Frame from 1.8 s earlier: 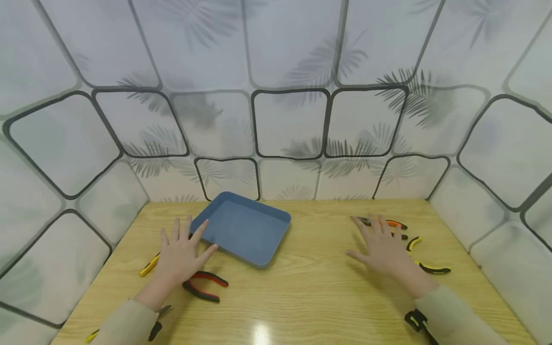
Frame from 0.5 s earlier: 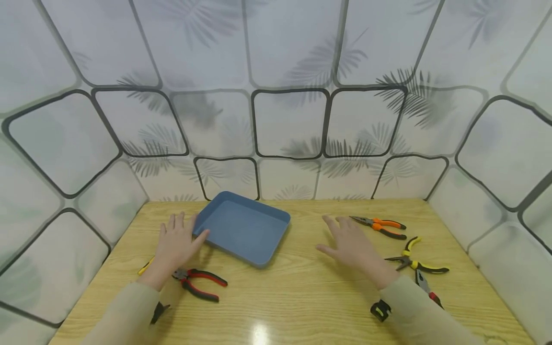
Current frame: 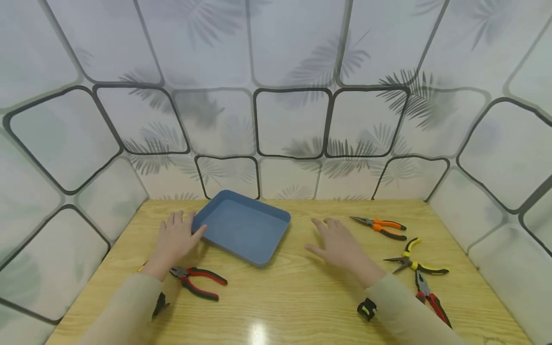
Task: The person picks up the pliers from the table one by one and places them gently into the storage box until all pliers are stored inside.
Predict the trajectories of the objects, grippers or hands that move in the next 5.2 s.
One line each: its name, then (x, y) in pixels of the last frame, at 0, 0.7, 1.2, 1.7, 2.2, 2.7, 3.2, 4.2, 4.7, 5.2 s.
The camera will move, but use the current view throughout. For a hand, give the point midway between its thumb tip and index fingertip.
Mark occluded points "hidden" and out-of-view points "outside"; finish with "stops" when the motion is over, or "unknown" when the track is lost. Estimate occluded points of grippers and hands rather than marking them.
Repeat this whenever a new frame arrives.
blue plastic tray: (241, 227) (241, 227) (241, 227) (241, 227) (243, 227) (243, 228) (246, 227) (254, 230) (258, 232) (263, 233)
left hand: (200, 219) (197, 215) (198, 216) (198, 217) (199, 218) (199, 219) (201, 220) (207, 226) (211, 229) (215, 233)
right hand: (308, 232) (299, 230) (292, 230) (284, 231) (283, 230) (284, 231) (287, 230) (298, 227) (304, 230) (310, 230)

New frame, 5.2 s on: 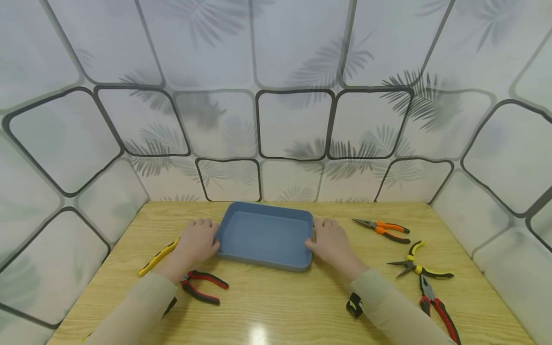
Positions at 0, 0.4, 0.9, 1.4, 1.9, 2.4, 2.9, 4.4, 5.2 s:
blue plastic tray: (265, 236) (269, 237) (275, 239) (280, 241) (285, 244) (288, 246) (290, 248) (292, 254) (291, 254)
left hand: (216, 236) (219, 239) (224, 243) (230, 245) (233, 251) (238, 252) (239, 256) (240, 262) (237, 263)
right hand: (312, 233) (317, 236) (321, 233) (326, 234) (330, 235) (333, 235) (334, 237) (337, 243) (336, 244)

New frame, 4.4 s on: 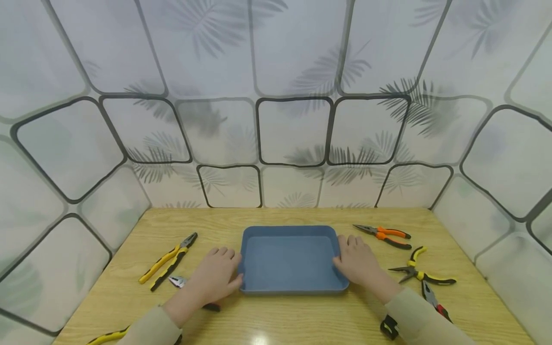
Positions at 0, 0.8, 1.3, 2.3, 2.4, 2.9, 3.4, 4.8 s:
left hand: (241, 268) (238, 268) (234, 266) (221, 256) (220, 256) (212, 253) (202, 251) (182, 246)

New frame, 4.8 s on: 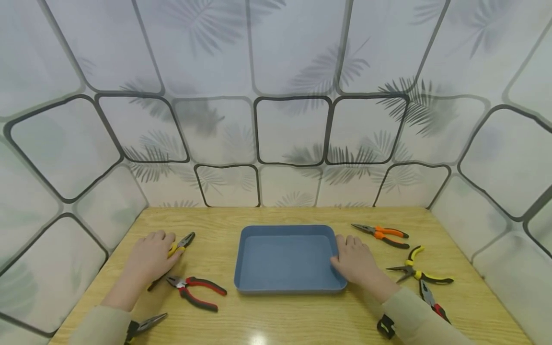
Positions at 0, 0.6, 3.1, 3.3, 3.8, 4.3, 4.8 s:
yellow and black combination pliers: (172, 254) (173, 255) hidden (173, 254) (173, 251) (175, 249) (180, 243)

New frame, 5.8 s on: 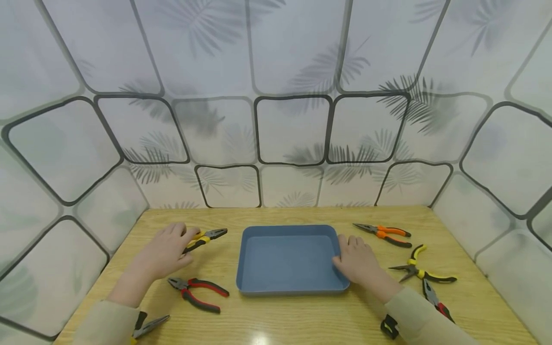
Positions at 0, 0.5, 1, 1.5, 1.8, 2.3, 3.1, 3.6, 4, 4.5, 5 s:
yellow and black combination pliers: (195, 241) (203, 242) (211, 244) (220, 246) (225, 246) (232, 247) (246, 249) (253, 253) (257, 254) (265, 258) (272, 263)
left hand: (197, 241) (205, 241) (212, 242) (220, 245) (224, 246) (231, 245) (244, 249) (251, 251) (256, 253) (264, 257) (269, 261)

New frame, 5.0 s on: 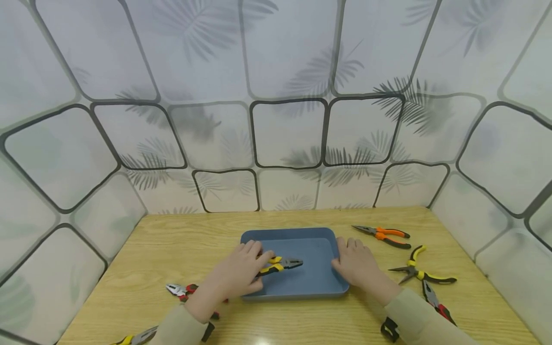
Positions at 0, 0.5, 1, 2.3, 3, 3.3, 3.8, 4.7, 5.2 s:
yellow and black combination pliers: (270, 266) (274, 270) (276, 274) (276, 281) stops
left hand: (268, 265) (273, 269) (273, 273) (272, 267) (267, 264) (265, 264) (263, 266) (250, 265) (246, 266)

